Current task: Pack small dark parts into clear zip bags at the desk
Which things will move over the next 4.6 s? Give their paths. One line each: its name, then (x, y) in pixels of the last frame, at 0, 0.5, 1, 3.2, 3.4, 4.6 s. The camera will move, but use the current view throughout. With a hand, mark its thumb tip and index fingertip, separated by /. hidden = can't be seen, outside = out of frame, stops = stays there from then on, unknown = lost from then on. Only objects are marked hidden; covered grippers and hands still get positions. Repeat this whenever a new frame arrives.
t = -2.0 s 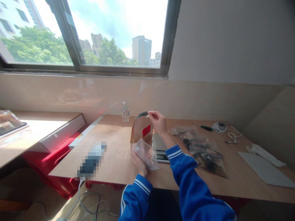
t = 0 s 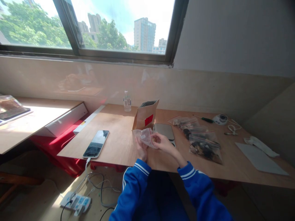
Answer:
clear zip bag: (146, 138) (157, 129) (157, 132) (152, 136) (155, 142) (139, 147)
left hand: (136, 137)/(146, 132) (148, 137)/(147, 133) (149, 138)/(147, 137) (146, 147)/(142, 142) (146, 150)/(146, 146) (141, 144)/(139, 137)
right hand: (152, 142)/(150, 140) (153, 134)/(152, 132) (151, 136)/(150, 134) unknown

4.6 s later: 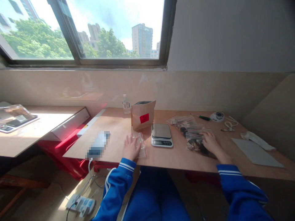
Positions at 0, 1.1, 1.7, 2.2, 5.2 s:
zip bag of dark pieces: (200, 145) (152, 138) (146, 145) (152, 148) (137, 135)
left hand: (139, 143)/(137, 136) (161, 146)/(166, 147) (154, 146)/(158, 148) (156, 145)/(160, 150) (131, 133)/(136, 130)
right hand: (204, 140)/(199, 135) (161, 146)/(156, 142) (155, 150)/(151, 141) (158, 148)/(157, 146) (138, 130)/(135, 128)

